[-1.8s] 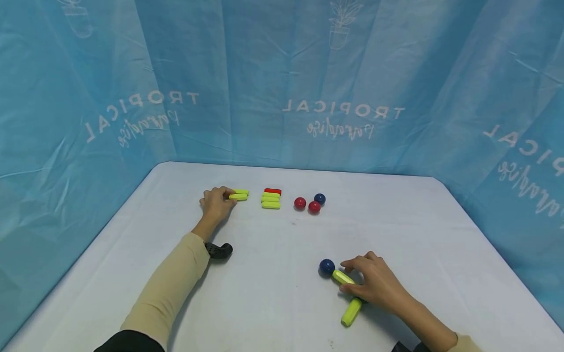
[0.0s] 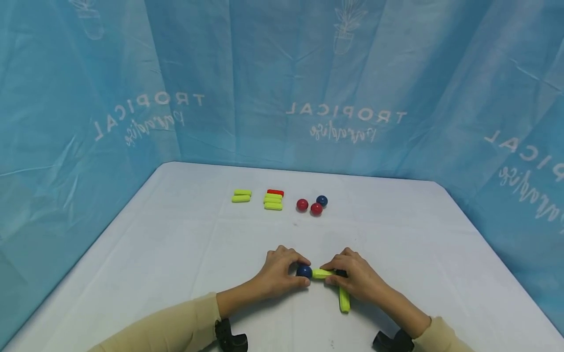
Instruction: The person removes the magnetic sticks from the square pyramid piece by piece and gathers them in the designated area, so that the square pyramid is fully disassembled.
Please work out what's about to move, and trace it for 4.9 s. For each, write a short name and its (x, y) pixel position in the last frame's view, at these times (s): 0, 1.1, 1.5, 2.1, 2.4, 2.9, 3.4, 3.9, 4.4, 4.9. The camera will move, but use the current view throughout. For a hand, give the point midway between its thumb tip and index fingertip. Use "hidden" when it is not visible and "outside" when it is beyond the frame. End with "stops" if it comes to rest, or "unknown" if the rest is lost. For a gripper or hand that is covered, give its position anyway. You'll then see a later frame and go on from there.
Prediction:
blue magnetic ball: (304, 273) (301, 190) (302, 193) (304, 194) stops
left hand: (304, 272) (297, 187) (297, 190) (297, 191) (300, 191) (295, 181) (301, 256) (311, 272) (314, 267) (306, 264)
right hand: (316, 274) (318, 275) (318, 274) (327, 269) (334, 270) (331, 269) (328, 269) stops

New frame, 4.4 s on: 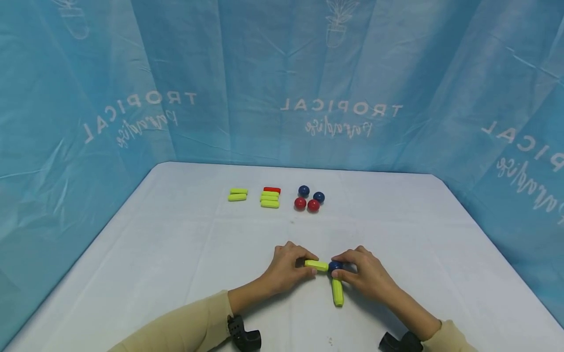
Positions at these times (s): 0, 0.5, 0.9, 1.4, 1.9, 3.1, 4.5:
yellow-green magnetic stick: (316, 265) (310, 266) (248, 213) (237, 202) stops
yellow-green magnetic stick: (337, 292) (336, 293) (339, 293) (338, 294) (338, 291) (315, 271) (248, 214)
left hand: (311, 264) (303, 262) (246, 214) (232, 202) (231, 202) (283, 258) (245, 214)

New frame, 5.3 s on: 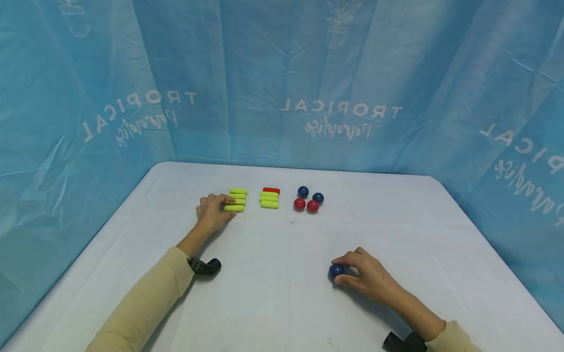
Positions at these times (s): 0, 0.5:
left hand: (230, 206) (259, 261)

